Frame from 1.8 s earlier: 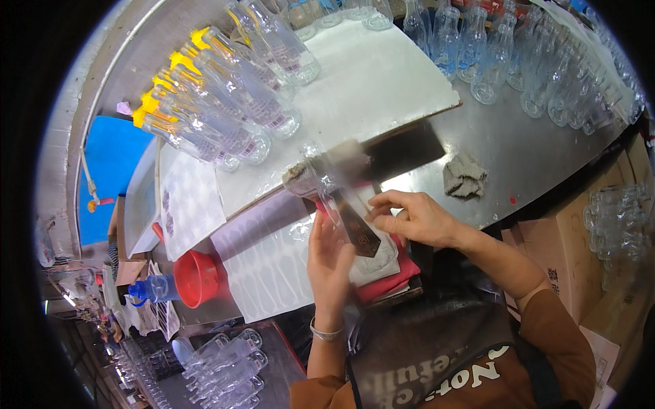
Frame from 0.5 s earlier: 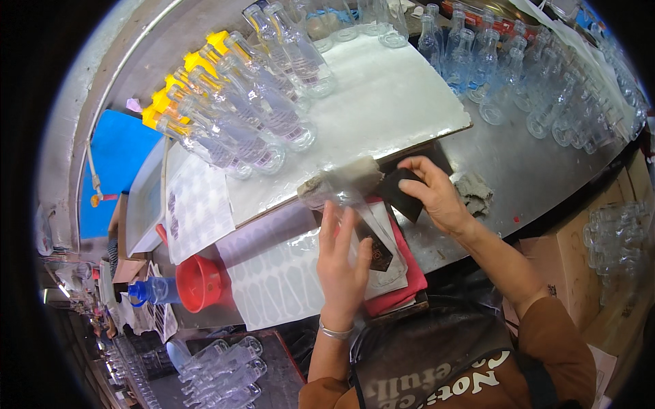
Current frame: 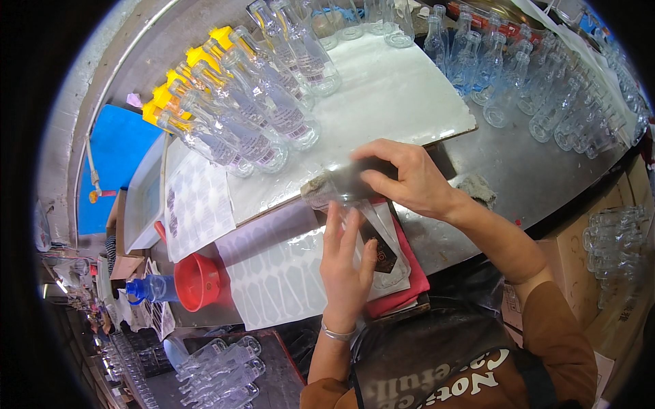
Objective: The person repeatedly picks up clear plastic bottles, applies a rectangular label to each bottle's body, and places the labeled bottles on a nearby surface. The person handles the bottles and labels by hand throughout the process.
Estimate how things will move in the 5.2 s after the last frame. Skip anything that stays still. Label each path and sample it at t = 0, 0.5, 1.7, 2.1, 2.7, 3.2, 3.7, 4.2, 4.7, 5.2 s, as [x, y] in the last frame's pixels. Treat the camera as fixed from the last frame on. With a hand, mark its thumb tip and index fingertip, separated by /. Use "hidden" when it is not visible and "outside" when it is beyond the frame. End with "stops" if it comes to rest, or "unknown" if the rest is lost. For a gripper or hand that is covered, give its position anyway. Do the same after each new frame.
black squeegee card: [370, 176] [374, 163] [396, 207] [355, 195] [355, 232] [369, 264] [381, 294] [358, 172] [368, 162] [384, 191]
left hand: [372, 242]/[356, 210] [359, 236]/[339, 207] [327, 224]/[342, 211] [400, 285]/[338, 239] [400, 286]/[329, 239] [393, 288]/[330, 242] [398, 286]/[334, 239] [401, 286]/[338, 240] [345, 235]/[332, 215] [335, 202]/[358, 201]
right hand: [370, 175]/[356, 158] [371, 162]/[357, 146] [389, 189]/[379, 176] [358, 196]/[346, 183] [380, 241]/[372, 237] [420, 298]/[415, 294] [401, 295]/[399, 291] [369, 191]/[361, 180] [381, 162]/[371, 147] [391, 189]/[387, 168]

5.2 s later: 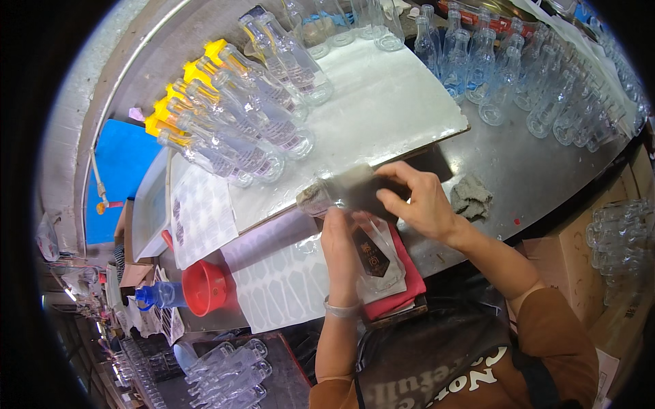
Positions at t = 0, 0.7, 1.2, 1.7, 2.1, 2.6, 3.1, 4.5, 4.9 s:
black squeegee card: [377, 196] [367, 258] [348, 210] [429, 275] [434, 276] [450, 271] [456, 276] [449, 271] [458, 265]
white translucent cover sheet: [276, 272] [276, 272] [276, 272] [276, 272] [276, 272] [276, 272] [282, 278] [264, 276] [254, 284]
left hand: [330, 208]/[354, 206] [376, 295]/[325, 256] [391, 287]/[326, 258] [396, 277]/[335, 241] [356, 291]/[315, 269] [349, 308]/[330, 296] [336, 307]/[330, 304] [245, 311]/[242, 297] [234, 330]/[229, 324]
right hand: [383, 195]/[379, 174] [386, 264]/[372, 256] [375, 228]/[367, 220] [403, 242]/[391, 250] [414, 259]/[412, 239] [433, 244]/[430, 229] [439, 248]/[436, 233] [435, 248]/[432, 233] [443, 240]/[440, 225]

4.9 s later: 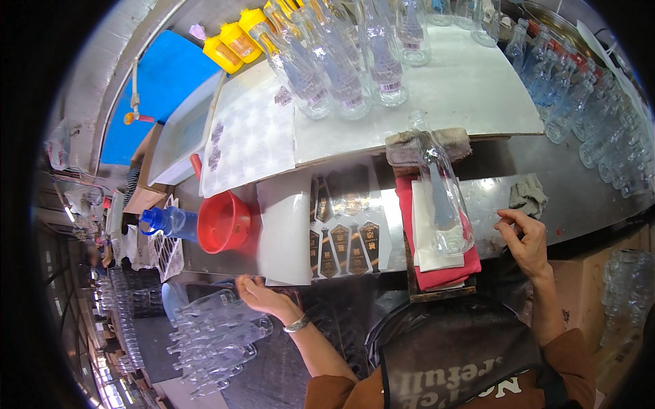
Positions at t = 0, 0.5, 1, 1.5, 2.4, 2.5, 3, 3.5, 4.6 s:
black squeegee card: [510, 256] [509, 259] [511, 261] [515, 260] hidden hidden [571, 186] [536, 198] [532, 232]
white translucent cover sheet: [285, 230] [283, 223] [269, 231] [211, 242] hidden hidden hidden hidden hidden
left hand: [246, 275]/[242, 268] [300, 212]/[287, 203] [257, 209]/[262, 206] [180, 243]/[173, 236] [412, 231]/[408, 208] [409, 230]/[405, 207] [237, 199]/[227, 188] [229, 208]/[232, 214] [245, 190]/[244, 186]

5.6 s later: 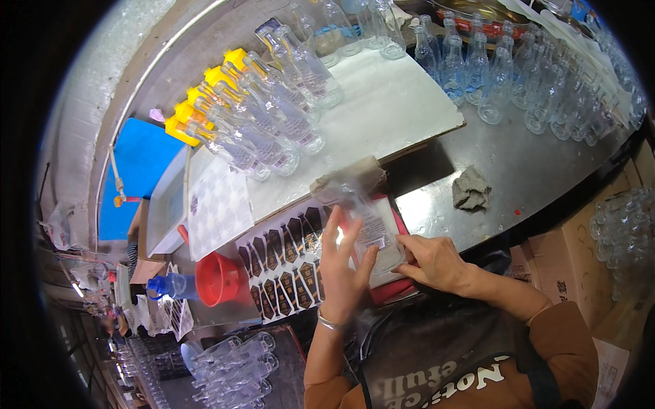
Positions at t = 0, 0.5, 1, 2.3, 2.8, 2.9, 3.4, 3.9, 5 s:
black squeegee card: hidden hidden [413, 260] [391, 204] [374, 224] [371, 229] [353, 250] [376, 268] [358, 214]
clear barcode label: [370, 231] [372, 236] [372, 231] [376, 233] [384, 230] [383, 231] [375, 235] [367, 238] [380, 240]
left hand: [375, 249]/[361, 223] [370, 250]/[354, 222] [363, 246]/[355, 219] [369, 245]/[356, 218] [395, 273]/[338, 235] [399, 271]/[336, 237] [394, 271]/[329, 240] [381, 277]/[333, 243] [384, 277]/[331, 245]
right hand: [400, 268]/[400, 238] [406, 263]/[400, 232] [379, 232]/[380, 210] [396, 204]/[389, 187] [383, 282]/[381, 276] [378, 270]/[378, 260] [378, 247]/[374, 240] [395, 260]/[389, 253] [380, 230]/[379, 225]

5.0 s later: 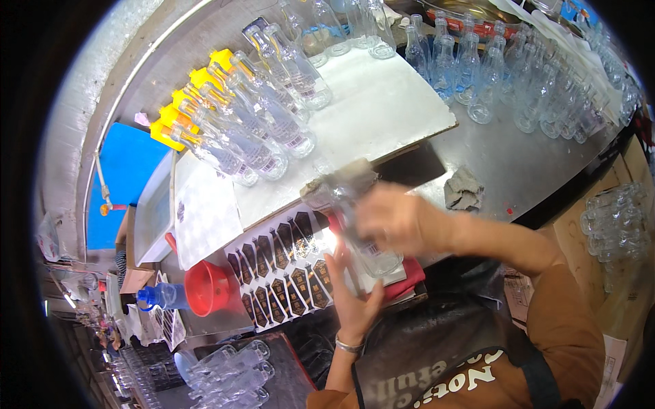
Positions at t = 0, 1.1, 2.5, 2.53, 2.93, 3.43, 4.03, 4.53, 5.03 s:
clear glass bottle: [361, 227] [330, 98] [310, 91] stops
clear glass bottle: [377, 29] [377, 29] [356, 216] [354, 221] [355, 228] [355, 225] [358, 227] [364, 230] [371, 227]
black squeegee card: [350, 220] [350, 84] [377, 186] [373, 191] [399, 242] [423, 291] hidden hidden [445, 264]
clear barcode label: [370, 243] [337, 115] hidden hidden [314, 106] stops
left hand: [377, 282]/[322, 251] [359, 254]/[329, 225] [378, 241]/[341, 200] [376, 241]/[339, 204] [354, 247]/[336, 223] [366, 262]/[345, 236] [369, 262]/[347, 239] [375, 259]/[344, 234] [319, 311]/[317, 303]
right hand: [374, 235]/[373, 230] [289, 58]/[314, 51] [317, 152]/[323, 128] [316, 159]/[320, 138] [387, 264]/[382, 232] [387, 257]/[383, 229] [386, 270]/[384, 233] [398, 262]/[388, 226] [427, 244]/[419, 226]

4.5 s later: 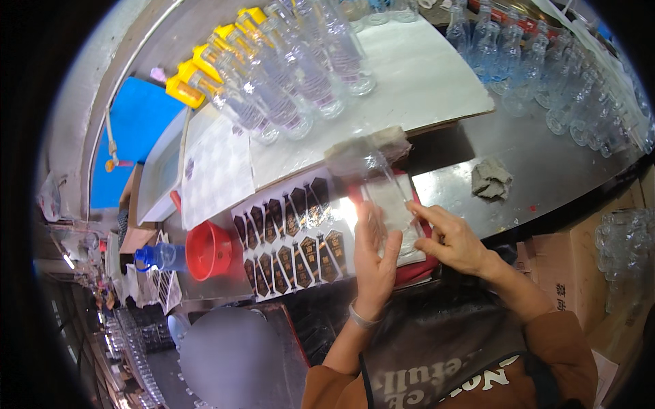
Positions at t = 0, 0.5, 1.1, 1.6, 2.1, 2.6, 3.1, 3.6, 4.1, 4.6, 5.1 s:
black squeegee card: hidden [467, 251] hidden hidden hidden [441, 264] [439, 265] [441, 263] [444, 264] hidden hidden
black tie-shaped label: [326, 264] [326, 266] [391, 207] [388, 219] stops
left hand: [396, 236]/[365, 205] [325, 286]/[325, 277] [396, 234]/[398, 222] [385, 213]/[374, 176] [385, 212]/[375, 174] [387, 233]/[364, 193] [382, 231]/[363, 195] [383, 234]/[366, 195] [380, 229]/[357, 190] [383, 209]/[369, 173] [385, 208]/[369, 173]
right hand: [419, 243]/[414, 202] [451, 228]/[444, 208] [415, 261]/[413, 210] [397, 226]/[396, 190] [397, 228]/[396, 191] [406, 224]/[403, 196] [404, 228]/[404, 196] [404, 224]/[403, 198] [406, 221]/[402, 199] [402, 225]/[402, 199] [410, 212]/[404, 198]

